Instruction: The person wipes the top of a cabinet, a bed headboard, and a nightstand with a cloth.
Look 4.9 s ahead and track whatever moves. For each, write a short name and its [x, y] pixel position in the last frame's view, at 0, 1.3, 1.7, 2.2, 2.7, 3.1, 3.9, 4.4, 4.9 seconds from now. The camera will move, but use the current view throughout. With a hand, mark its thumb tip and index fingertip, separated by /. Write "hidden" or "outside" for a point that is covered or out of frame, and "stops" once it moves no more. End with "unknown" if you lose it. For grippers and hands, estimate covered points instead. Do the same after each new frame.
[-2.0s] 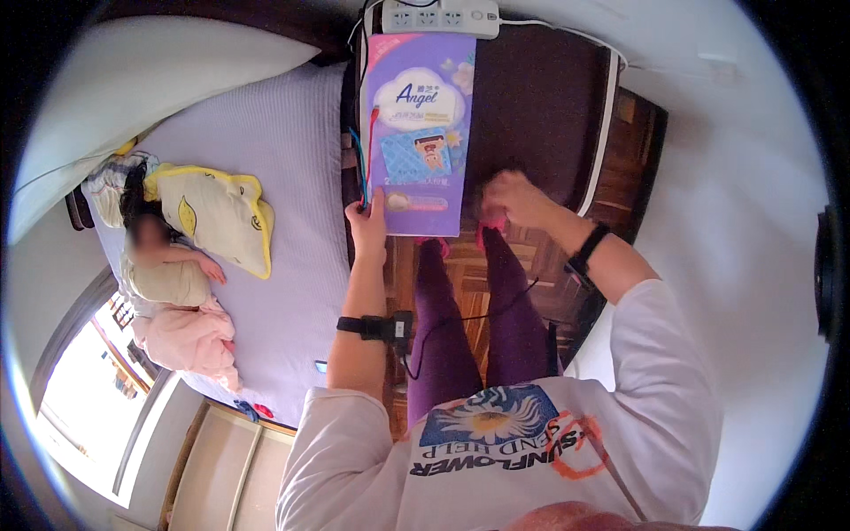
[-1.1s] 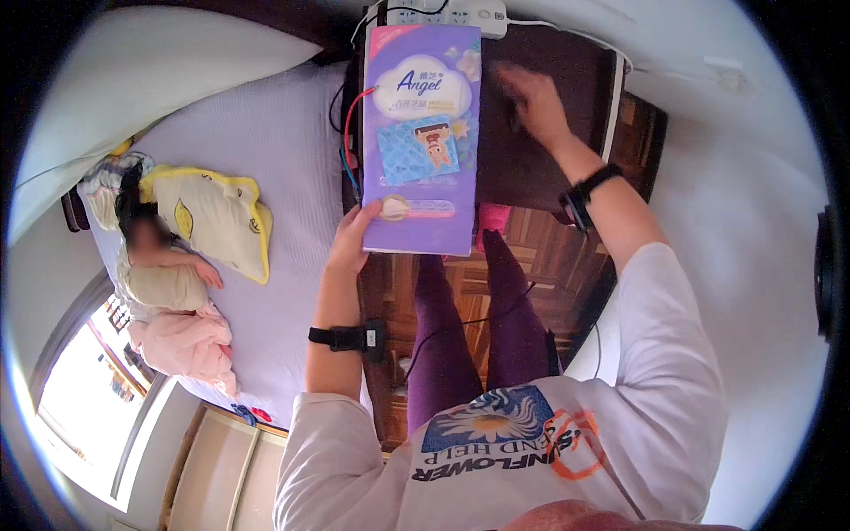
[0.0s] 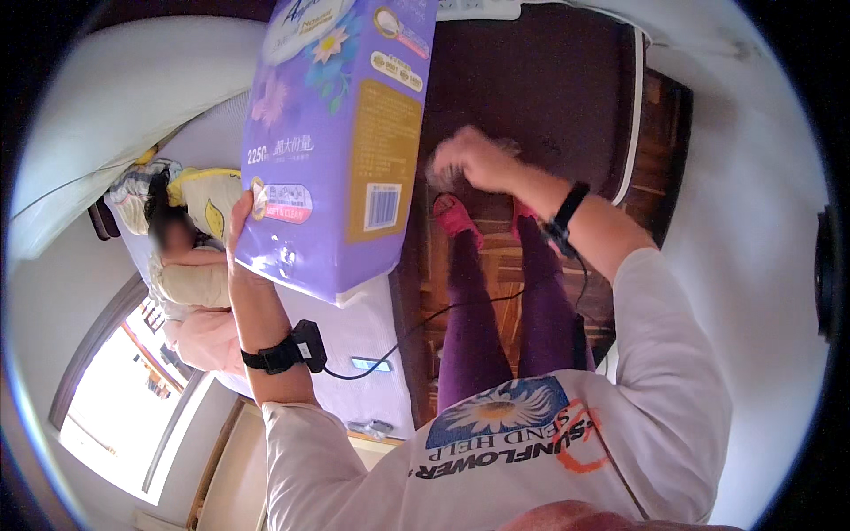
purple Angel tissue pack: [339, 139] [437, 126] [418, 121] [470, 107] [476, 117] [467, 117] [476, 111] stops
brown cleaning cloth: [445, 170] [598, 60] [529, 36] [579, 40] [587, 148] [596, 119] [608, 91] [602, 138] [591, 162]
black charging cable with colored ends: hidden [343, 150] [333, 174] [375, 154] [380, 150] [378, 157] [458, 105] [504, 156] [504, 156]
left hand: [238, 193]/[271, 174] [372, 203]/[381, 196] [380, 198]/[389, 192] [422, 174]/[418, 159] [438, 184]/[433, 174] [419, 180]/[418, 172] [478, 156]/[468, 143] [396, 84]/[388, 78] [364, 85]/[361, 65]
right hand: [453, 150]/[439, 159] [570, 79]/[568, 51] [548, 62]/[531, 45] [591, 64]/[575, 50] [598, 184]/[589, 167] [607, 147]/[596, 127] [608, 120]/[602, 99] [607, 168]/[598, 146] [589, 193]/[586, 178]

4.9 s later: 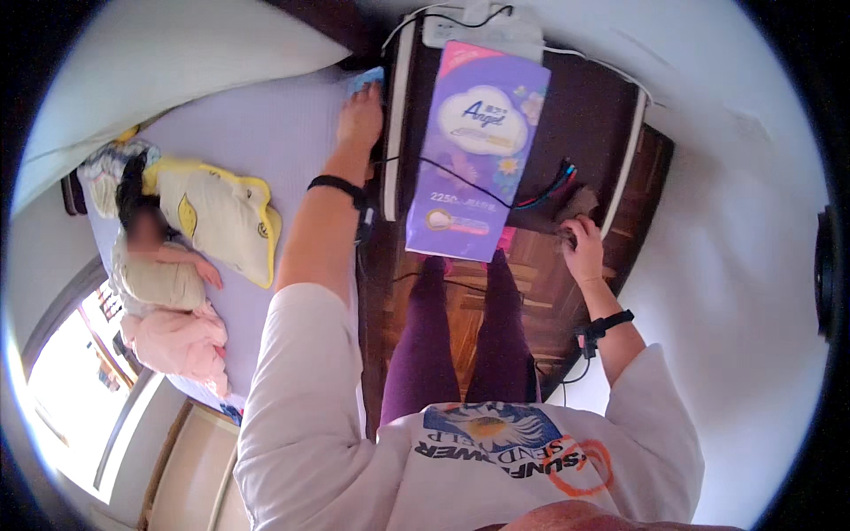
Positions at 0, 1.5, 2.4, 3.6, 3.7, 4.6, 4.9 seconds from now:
brown cleaning cloth: [576, 212] [457, 348] [368, 444] [422, 212] [405, 184] [384, 305] [367, 351]
small blue cartoon packet: [364, 82] [500, 118] [500, 118] [500, 118] [500, 118] hidden hidden
left hand: [371, 104]/[372, 82] [372, 457]/[367, 444] [454, 524]/[450, 518] [385, 448]/[385, 442] [386, 433]/[386, 427] [422, 462]/[419, 457] [439, 475]/[438, 472]
right hand: [571, 240]/[570, 226] [479, 346]/[465, 350] [355, 451]/[352, 441] [414, 207]/[419, 186] [402, 181]/[407, 161] [371, 303]/[375, 295] [365, 355]/[359, 347]

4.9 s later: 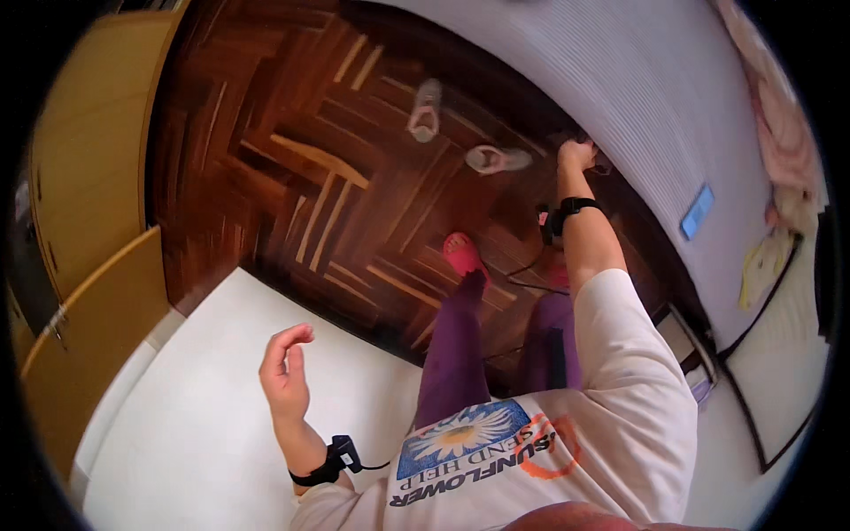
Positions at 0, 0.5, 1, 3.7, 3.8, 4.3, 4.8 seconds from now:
brown cleaning cloth: [579, 143] [450, 56] [280, 32] hidden hidden hidden hidden
left hand: [297, 344]/[303, 331] [139, 248]/[150, 235] [64, 153]/[76, 145] unknown
right hand: [576, 136]/[592, 136] [442, 58]/[457, 45] [288, 29]/[286, 24] unknown

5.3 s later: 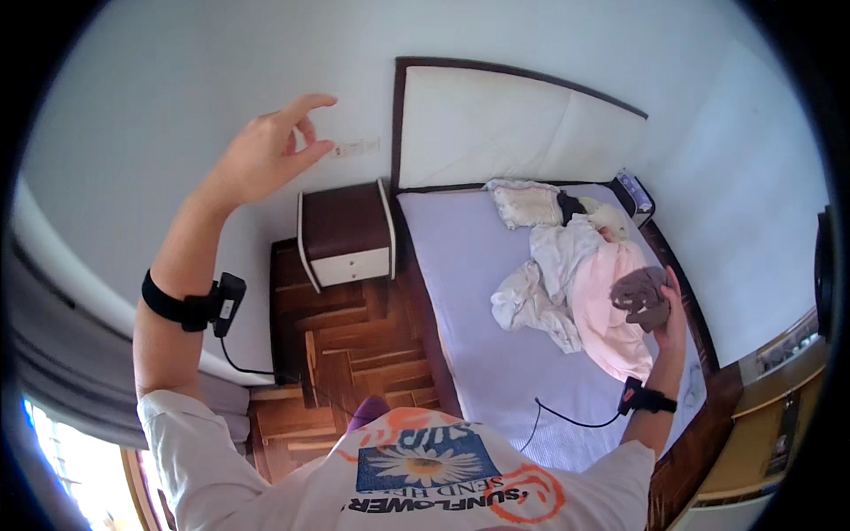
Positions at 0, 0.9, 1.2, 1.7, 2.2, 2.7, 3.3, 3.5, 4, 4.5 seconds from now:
brown cleaning cloth: [641, 297] [615, 62] [621, 66] [599, 84] [592, 89] [592, 104] [468, 58] [403, 60] [461, 59] [555, 97]
left hand: [325, 142]/[337, 99] [393, 67]/[385, 69] [394, 64]/[388, 69] [365, 65]/[369, 73] [363, 65]/[366, 75] [361, 66]/[363, 75] [365, 66]/[373, 75] [368, 70]/[380, 73] [365, 73]/[383, 78] [364, 68]/[372, 77]
right hand: [668, 288]/[665, 269] [623, 42]/[626, 37] [628, 50]/[630, 50] [603, 74]/[611, 72] [595, 83]/[600, 80] [593, 92]/[593, 89] [467, 63]/[465, 62] [393, 61]/[390, 58] [470, 49]/[462, 43] [554, 89]/[555, 90]

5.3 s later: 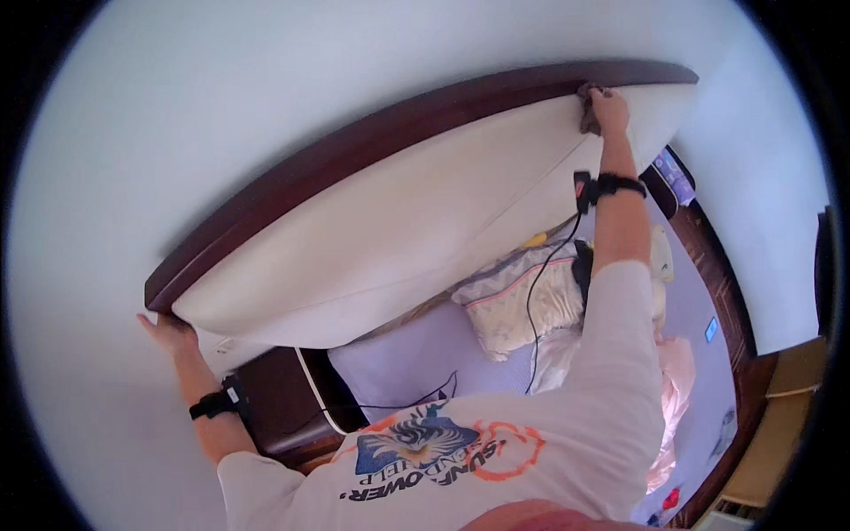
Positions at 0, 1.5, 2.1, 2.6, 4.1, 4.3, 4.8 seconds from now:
brown cleaning cloth: [590, 109] [270, 354] hidden hidden [357, 355] [348, 349] [379, 424]
left hand: [138, 316]/[163, 289] [161, 287]/[181, 252] [196, 312]/[206, 307] [253, 406]/[255, 411] [381, 378]/[388, 368] [364, 384]/[370, 372] [348, 368]/[358, 370]
right hand: [592, 88]/[600, 89] [260, 330]/[256, 316] [151, 288]/[143, 286] [293, 337]/[281, 333] [357, 362]/[354, 348] [348, 354]/[347, 342] [381, 429]/[384, 415]

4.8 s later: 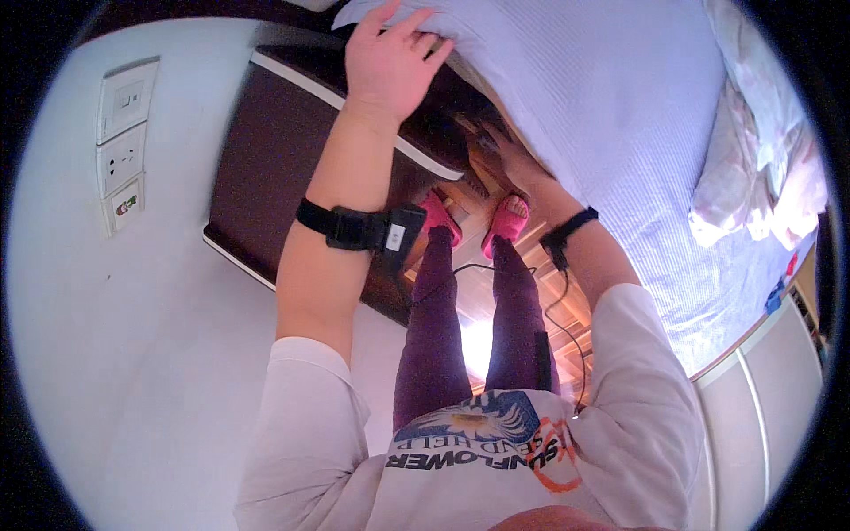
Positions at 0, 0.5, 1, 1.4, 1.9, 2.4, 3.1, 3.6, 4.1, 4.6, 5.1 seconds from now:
brown cleaning cloth: [481, 139] [549, 210] [578, 243] [630, 319] [636, 344] [647, 351] [645, 389] [677, 394] [622, 421] [587, 357] [414, 287]
left hand: [378, 11]/[406, 9] [493, 104]/[467, 100] [610, 224]/[591, 204] [669, 332]/[661, 317] [698, 360]/[693, 349] [703, 381]/[700, 374] [707, 402]/[706, 392] [654, 423]/[658, 415] [604, 419]/[606, 405] [566, 343]/[568, 337] [417, 323]/[426, 307]
right hand: [488, 149]/[482, 119] [553, 226]/[553, 207] [585, 255]/[587, 241] [627, 327]/[635, 318] [638, 337]/[637, 332] [647, 351]/[650, 348] [652, 389]/[650, 384] [689, 405]/[690, 389] [646, 421]/[636, 408] [615, 356]/[584, 354] [421, 271]/[378, 270]

